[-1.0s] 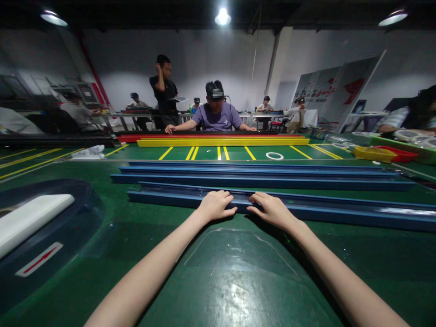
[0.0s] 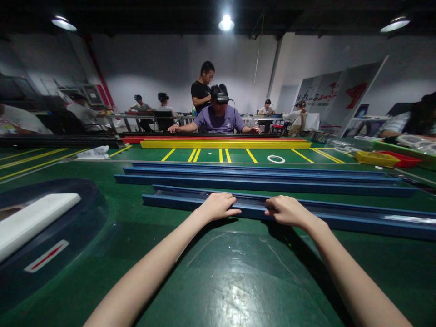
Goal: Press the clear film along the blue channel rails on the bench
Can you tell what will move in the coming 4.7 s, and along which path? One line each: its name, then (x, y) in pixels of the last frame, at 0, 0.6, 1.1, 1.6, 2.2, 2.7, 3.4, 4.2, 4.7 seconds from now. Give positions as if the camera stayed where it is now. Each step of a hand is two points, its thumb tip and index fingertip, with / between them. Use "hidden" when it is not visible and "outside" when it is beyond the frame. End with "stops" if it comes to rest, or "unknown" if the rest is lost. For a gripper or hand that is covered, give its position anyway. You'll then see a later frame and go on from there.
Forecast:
blue channel rail: (296, 211) (301, 211) (299, 211) (299, 211) (300, 211) (301, 211) (295, 213) (284, 213) (278, 216)
left hand: (241, 212)/(232, 206) (239, 213)/(230, 207) (240, 212)/(230, 209) (240, 212)/(230, 209) (240, 212)/(229, 208) (240, 212)/(229, 207) (211, 212)/(208, 204) (209, 215)/(203, 209) (208, 220)/(203, 213)
right hand: (268, 211)/(271, 213) (263, 215)/(269, 213) (256, 214)/(254, 207) (256, 213)/(254, 207) (256, 214)/(254, 208) (255, 215)/(254, 208) (229, 211)/(232, 207) (229, 213)/(234, 212) (229, 218)/(235, 216)

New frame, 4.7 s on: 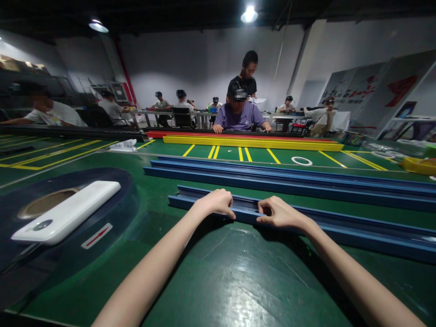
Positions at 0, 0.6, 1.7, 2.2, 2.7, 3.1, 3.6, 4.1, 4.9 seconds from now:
blue channel rail: (317, 224) (315, 225) (311, 224) (318, 224) (339, 228) (347, 231) (341, 225) (280, 204) (271, 195)
left hand: (235, 220)/(229, 212) (225, 203)/(215, 207) (201, 192)/(195, 201) (193, 188)/(186, 199) (235, 193)/(229, 191) (294, 217)/(283, 204) (276, 204)/(265, 202) (227, 187)/(227, 185) (221, 179)/(222, 175)
right hand: (257, 220)/(264, 219) (257, 220)/(261, 221) (251, 218)/(253, 215) (252, 218)/(257, 216) (283, 203)/(284, 206) (315, 204)/(314, 209) (315, 203)/(314, 208) (318, 200)/(317, 203) (301, 189)/(301, 186)

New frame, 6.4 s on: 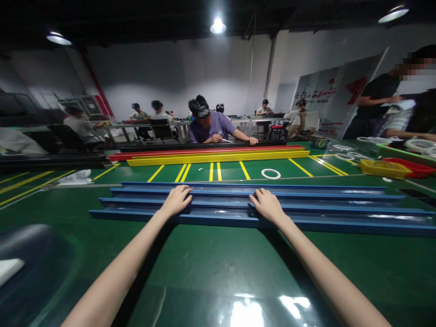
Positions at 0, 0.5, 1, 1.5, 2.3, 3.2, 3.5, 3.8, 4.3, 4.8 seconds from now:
blue channel rail: (242, 189) (241, 187) (240, 188) (241, 183) (239, 210) (238, 233) (235, 234) (217, 235) (200, 234) (193, 233)
left hand: (191, 197)/(193, 191) (228, 191)/(226, 183) (228, 192)/(226, 182) (228, 189)/(226, 177) (221, 216)/(221, 196) (218, 241)/(218, 219) (206, 230)/(206, 220) (179, 225)/(182, 219) (200, 226)/(201, 223) (243, 234)/(238, 230)
right hand: (251, 197)/(254, 197) (241, 188)/(243, 181) (239, 192)/(241, 183) (241, 189)/(242, 177) (241, 218)/(244, 199) (238, 245)/(241, 222) (226, 247)/(231, 224) (200, 247)/(209, 223) (243, 227)/(247, 224) (257, 230)/(261, 230)

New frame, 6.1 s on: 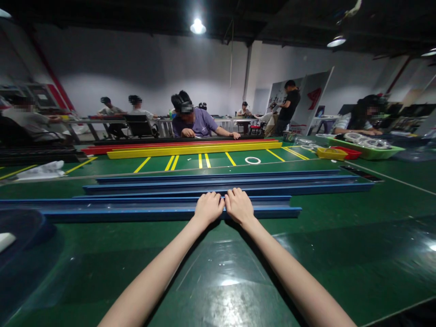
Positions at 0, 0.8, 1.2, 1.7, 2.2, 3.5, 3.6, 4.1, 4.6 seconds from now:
blue channel rail: (133, 210) (96, 209) (87, 210) (88, 212) (85, 212) (98, 210) stops
left hand: (222, 199)/(219, 201) (178, 198)/(180, 197) (179, 197)/(178, 200) (192, 196)/(190, 200) (190, 195)/(189, 199) (202, 195)/(202, 195) (209, 196)/(207, 199) (222, 250)/(219, 238) (223, 254)/(221, 242)
right hand: (226, 195)/(229, 198) (240, 194)/(243, 199) (238, 194)/(240, 199) (251, 193)/(252, 198) (250, 193)/(253, 199) (239, 212)/(241, 211) (239, 229)/(241, 224) (252, 252)/(248, 238) (252, 248)/(251, 243)

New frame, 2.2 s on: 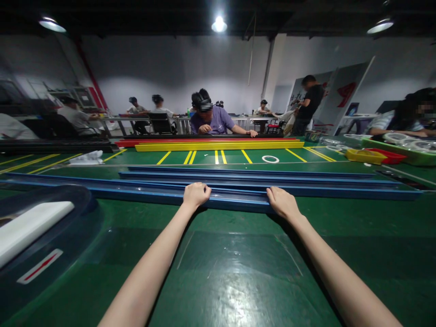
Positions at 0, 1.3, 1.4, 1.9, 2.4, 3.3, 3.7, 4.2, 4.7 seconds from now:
blue channel rail: (123, 192) (133, 190) stops
clear film strip: (248, 254) (248, 254) (248, 254) (250, 252) (251, 248) (251, 209) (242, 198) (212, 192) (205, 193)
left hand: (207, 187)/(206, 191) (219, 187)/(218, 188) (226, 189)/(224, 193) (237, 242)/(234, 230) (238, 245)/(236, 235) (239, 215)/(232, 218) (225, 206)/(214, 205) (199, 177)/(186, 180) (189, 181)/(182, 177)
right hand: (267, 190)/(269, 197) (256, 207)/(258, 207) (255, 224)/(256, 220) (267, 247)/(264, 235) (267, 244)/(267, 240) (272, 209)/(270, 212) (289, 195)/(283, 195) (278, 191)/(276, 193) (272, 190)/(270, 192)

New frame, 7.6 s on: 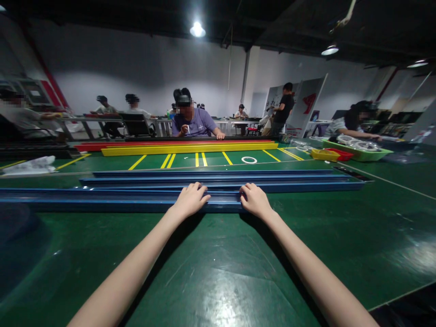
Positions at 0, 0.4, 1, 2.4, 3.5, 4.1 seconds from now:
blue channel rail: (92, 201) (94, 201) (100, 201) (107, 201) stops
left hand: (209, 196)/(207, 192) (233, 202)/(231, 193) (219, 201)/(219, 192) (205, 196)/(206, 190) (212, 202)/(212, 192) (225, 201)/(226, 191)
right hand: (243, 195)/(241, 195) (242, 194)/(240, 194) (252, 196)/(249, 195) (250, 196)/(247, 195) (254, 195)/(250, 193) (241, 198)/(239, 196)

